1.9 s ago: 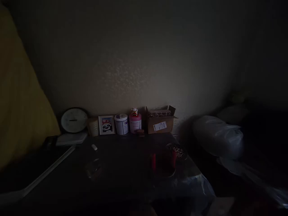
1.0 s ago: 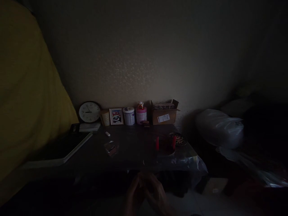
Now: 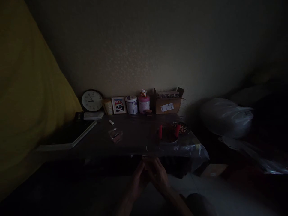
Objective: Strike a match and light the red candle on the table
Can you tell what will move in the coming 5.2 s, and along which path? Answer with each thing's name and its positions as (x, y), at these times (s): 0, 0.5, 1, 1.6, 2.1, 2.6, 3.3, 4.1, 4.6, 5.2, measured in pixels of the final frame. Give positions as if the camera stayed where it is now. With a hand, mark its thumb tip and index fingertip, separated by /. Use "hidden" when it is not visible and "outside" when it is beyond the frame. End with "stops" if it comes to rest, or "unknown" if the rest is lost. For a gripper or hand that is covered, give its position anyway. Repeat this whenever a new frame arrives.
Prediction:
small brown matchbox: (146, 162) (146, 169) (145, 175) (145, 177) (145, 178) (145, 177) (144, 173) (146, 176) (145, 173) (144, 169)
left hand: (143, 162)/(149, 158) (143, 163)/(147, 161) (144, 166)/(149, 164) (146, 168)/(151, 168) (144, 168)/(149, 168) (144, 168)/(149, 166) (143, 166)/(147, 162) (146, 167)/(150, 165) (143, 165)/(148, 161) (142, 162)/(145, 158)
right hand: (149, 169)/(145, 159) (154, 162)/(150, 161) (152, 167)/(148, 167) (153, 170)/(151, 175) (155, 171)/(152, 177) (154, 172)/(152, 175) (155, 166)/(150, 166) (155, 168)/(152, 172) (155, 164)/(153, 164) (151, 166)/(152, 166)

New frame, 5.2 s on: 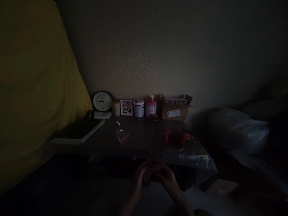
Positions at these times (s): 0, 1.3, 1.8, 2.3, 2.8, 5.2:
small brown matchbox: (148, 174) (144, 172) (148, 168) (150, 168) stops
left hand: (146, 166)/(150, 162) (143, 163)/(145, 167) (144, 163)/(147, 162) unknown
right hand: (155, 171)/(156, 172) (146, 181)/(145, 181) (151, 172)/(152, 174) (158, 167)/(158, 169) (163, 163)/(161, 164) (159, 164)/(156, 163)

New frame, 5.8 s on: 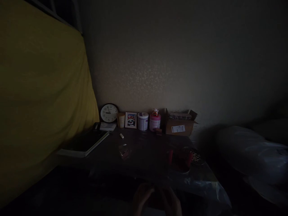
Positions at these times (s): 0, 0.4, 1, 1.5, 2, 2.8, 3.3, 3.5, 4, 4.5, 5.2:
small brown matchbox: (153, 190) (152, 191) (154, 193) (153, 194) (154, 197) (130, 192) (128, 194) (128, 195) (127, 195) (128, 193) (128, 192)
wooden matchstick: hidden hidden hidden (161, 196) (161, 196) (179, 174) (179, 170) (178, 169) (178, 166) (176, 158) (175, 150)
left hand: (151, 188)/(151, 187) (150, 189)/(149, 187) (152, 192)/(154, 187) (153, 193)/(155, 189) (154, 188)/(155, 186) (127, 191)/(128, 187) (124, 193)/(127, 189) (124, 194)/(126, 190) (122, 195)/(126, 191) (118, 200)/(122, 192) (124, 191)/(126, 188)
right hand: (161, 191)/(158, 188) (162, 193)/(158, 194) (165, 197)/(161, 194) (166, 198)/(162, 195) (168, 200)/(163, 195) (184, 178)/(182, 176) (183, 175)/(181, 174) (183, 174)/(182, 174) (183, 171)/(181, 171) (181, 162)/(181, 161) (179, 152)/(179, 153)

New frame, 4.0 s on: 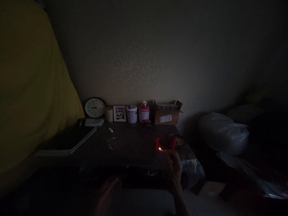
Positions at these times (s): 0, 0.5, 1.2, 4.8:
wooden matchstick: (162, 151) (162, 144) (161, 137) (186, 144)
left hand: (112, 182)/(116, 178) (109, 187)/(113, 180) (114, 178)/(117, 176) unknown
right hand: (166, 154)/(166, 154) (166, 146)/(166, 146) (164, 139)/(164, 139) (187, 146)/(187, 146)

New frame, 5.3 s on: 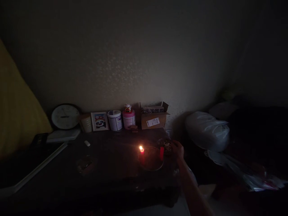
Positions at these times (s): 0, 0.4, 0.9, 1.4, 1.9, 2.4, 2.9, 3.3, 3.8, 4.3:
small brown matchbox: hidden hidden (126, 203) (122, 206) (121, 208) (119, 210) stops
right hand: (171, 141)/(171, 141) (154, 183)/(153, 188) (127, 206)/(127, 210) (122, 212)/(123, 209) (121, 215)/(122, 212) outside/(119, 214) outside/(120, 214) outside/(118, 211) stops

